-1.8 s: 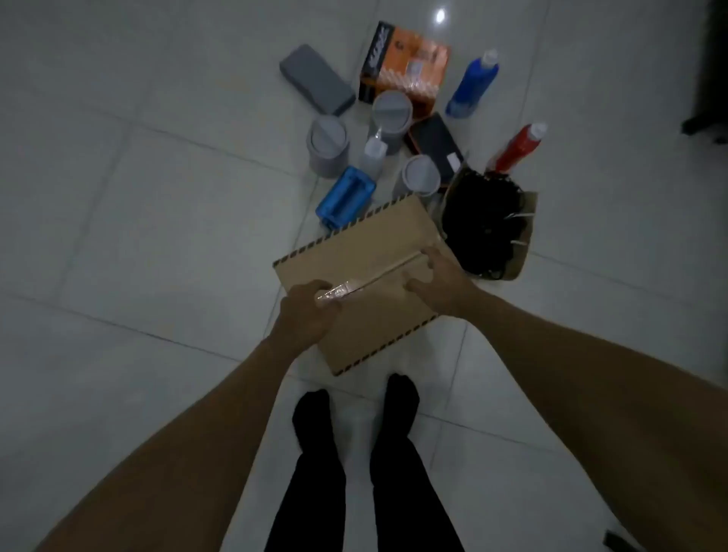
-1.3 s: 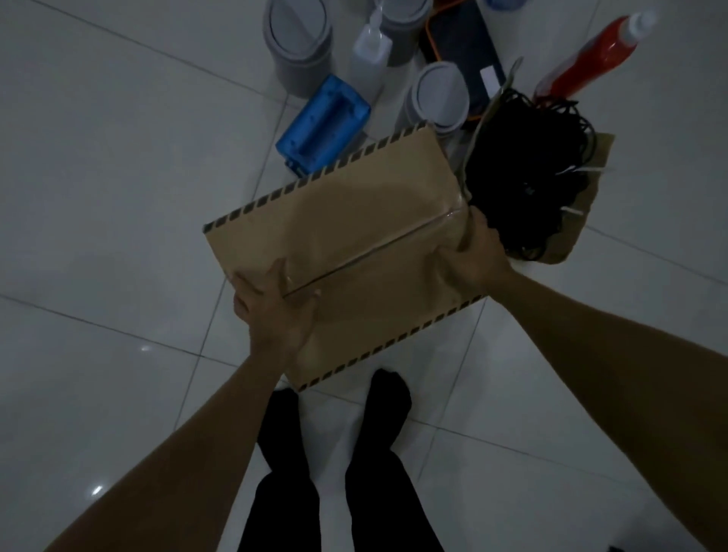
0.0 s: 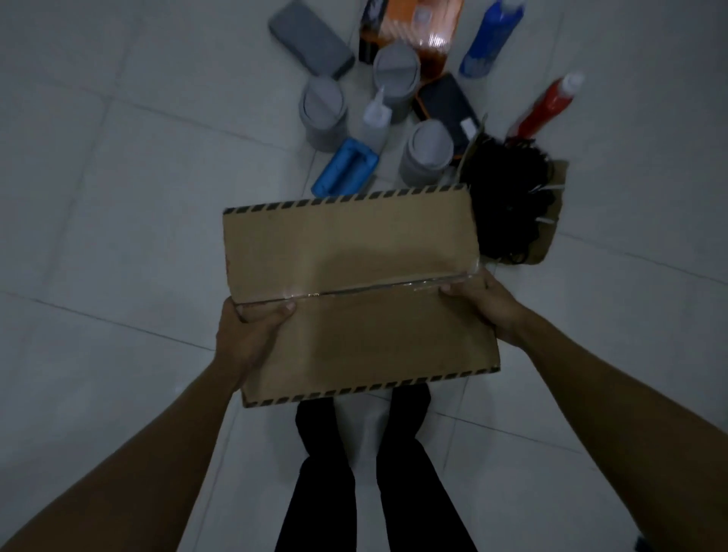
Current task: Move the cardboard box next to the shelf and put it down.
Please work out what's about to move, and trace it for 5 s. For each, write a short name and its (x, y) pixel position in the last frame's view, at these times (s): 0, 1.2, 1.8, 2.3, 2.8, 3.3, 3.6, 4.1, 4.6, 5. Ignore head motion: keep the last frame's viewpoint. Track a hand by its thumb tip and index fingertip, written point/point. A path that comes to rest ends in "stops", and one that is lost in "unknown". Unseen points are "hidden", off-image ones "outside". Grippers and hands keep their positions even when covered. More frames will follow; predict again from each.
large taped cardboard box: (358, 296) outside outside outside outside outside (697, 200) (692, 187) (722, 184) (723, 170)

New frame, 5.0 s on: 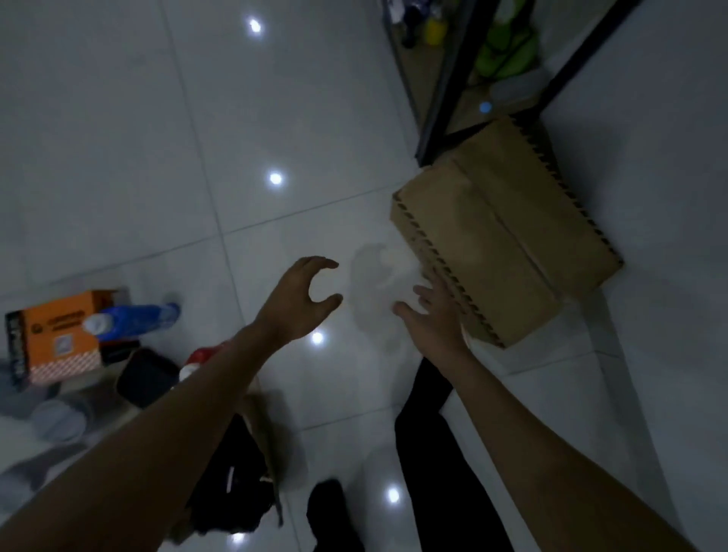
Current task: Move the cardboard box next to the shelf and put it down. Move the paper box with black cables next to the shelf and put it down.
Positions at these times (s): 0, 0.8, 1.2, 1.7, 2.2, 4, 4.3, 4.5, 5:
paper box with black cables: (233, 478) (233, 478) (233, 478) (232, 453) (234, 474) (562, 469) (556, 413) (557, 404) (565, 388)
left hand: (339, 296)/(335, 265) (131, 537)/(119, 520) (183, 529)/(168, 539) (192, 514)/(211, 505) (193, 526)/(210, 514) (553, 421)/(525, 411) (575, 373)/(540, 366) (579, 363)/(542, 349) (590, 346)/(546, 330)
right hand: (393, 301)/(420, 269) (153, 501)/(164, 466) (174, 462)/(193, 433) (186, 428)/(208, 426) (201, 441)/(210, 449) unknown

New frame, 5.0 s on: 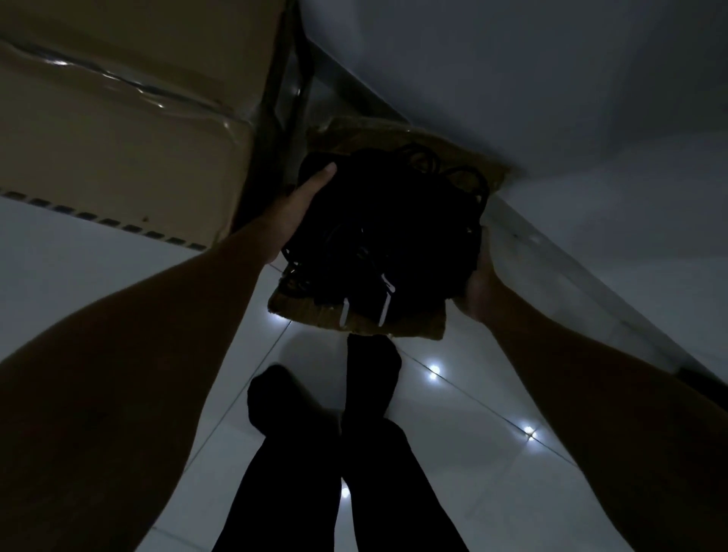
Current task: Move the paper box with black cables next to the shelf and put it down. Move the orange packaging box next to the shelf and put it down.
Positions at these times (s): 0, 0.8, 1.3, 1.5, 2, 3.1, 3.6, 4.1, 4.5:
left hand: (334, 157)/(306, 173) (95, 486)/(120, 367) unknown
right hand: (466, 227)/(428, 248) (344, 395)/(400, 321) unknown

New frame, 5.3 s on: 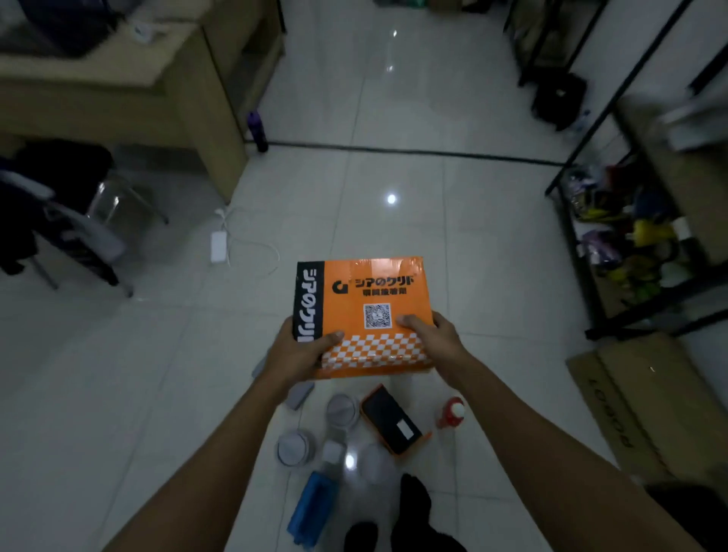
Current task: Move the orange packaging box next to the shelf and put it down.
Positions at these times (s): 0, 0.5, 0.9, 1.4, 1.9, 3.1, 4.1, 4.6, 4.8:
orange packaging box: (364, 316) (468, 343) (649, 452) outside outside (560, 307) (537, 326) stops
left hand: (345, 334)/(321, 317) (441, 362)/(401, 323) (661, 481)/(594, 412) outside outside (560, 300)/(545, 292) (533, 325)/(517, 313) (524, 324)/(511, 320) (510, 332)/(501, 327)
right hand: (398, 320)/(409, 314) (533, 371)/(538, 363) outside outside outside (588, 309)/(590, 308) (560, 326)/(566, 326) (530, 328)/(535, 315) (507, 341)/(509, 325)

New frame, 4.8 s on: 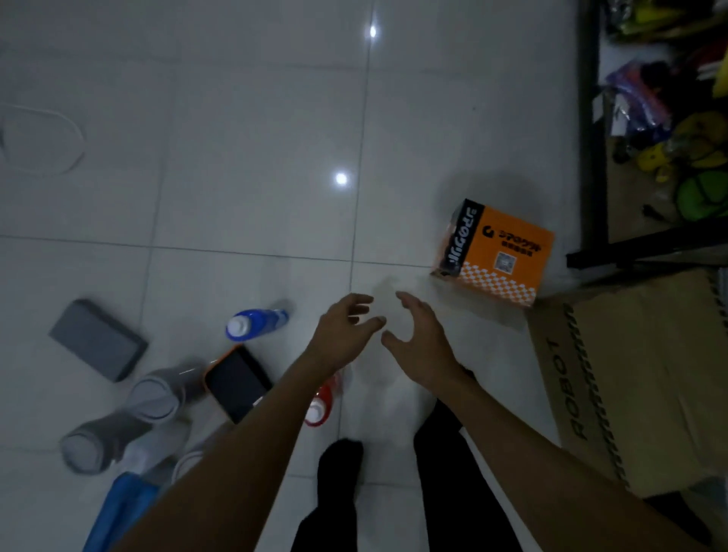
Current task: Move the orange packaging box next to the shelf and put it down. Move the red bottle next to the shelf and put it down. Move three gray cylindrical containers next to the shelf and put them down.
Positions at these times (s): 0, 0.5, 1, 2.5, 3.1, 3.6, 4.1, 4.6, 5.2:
red bottle with white cap: (321, 403) (321, 403) (324, 393) outside outside outside stops
left hand: (385, 316)/(376, 299) (301, 422)/(300, 403) (310, 420)/(309, 408) outside outside outside outside outside outside
right hand: (381, 330)/(398, 291) (297, 451)/(312, 386) (300, 415)/(314, 388) outside outside outside outside outside outside

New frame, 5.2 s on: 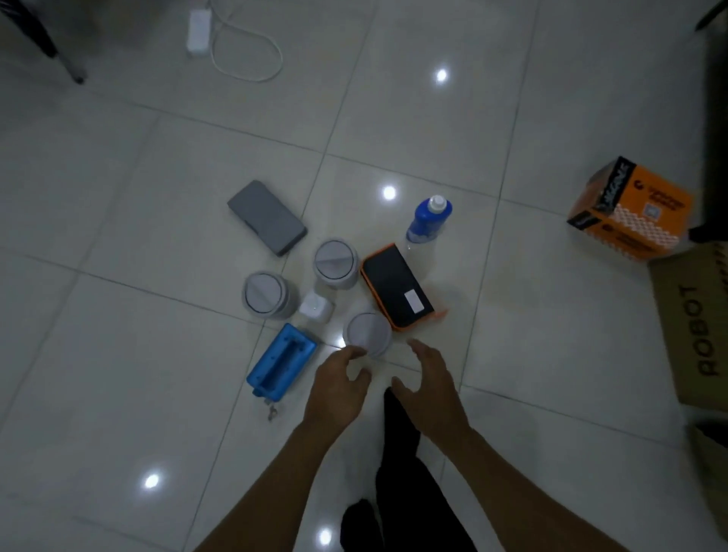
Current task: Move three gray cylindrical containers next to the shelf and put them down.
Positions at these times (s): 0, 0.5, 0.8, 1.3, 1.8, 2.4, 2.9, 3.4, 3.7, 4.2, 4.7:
gray cylindrical container: (367, 333) (362, 332) (362, 334) (411, 328) (532, 292) (606, 280) (587, 286) (608, 290) stops
left hand: (366, 369)/(367, 351) (350, 332)/(347, 314) (351, 338)/(347, 314) (410, 311)/(412, 289) (574, 258)/(566, 253) (655, 262)/(651, 243) (630, 262)/(621, 246) (507, 246)/(511, 246) (406, 238)/(407, 238) (332, 252)/(320, 238) (330, 249)/(320, 230)
right hand: (392, 378)/(408, 341) (345, 351)/(369, 306) (343, 347)/(366, 304) (391, 334)/(445, 290) (548, 273)/(594, 252) (627, 271)/(668, 247) (609, 272)/(652, 249) (516, 248)/(534, 224) (413, 252)/(427, 226) (324, 271)/(334, 219) (323, 266)/(337, 223)

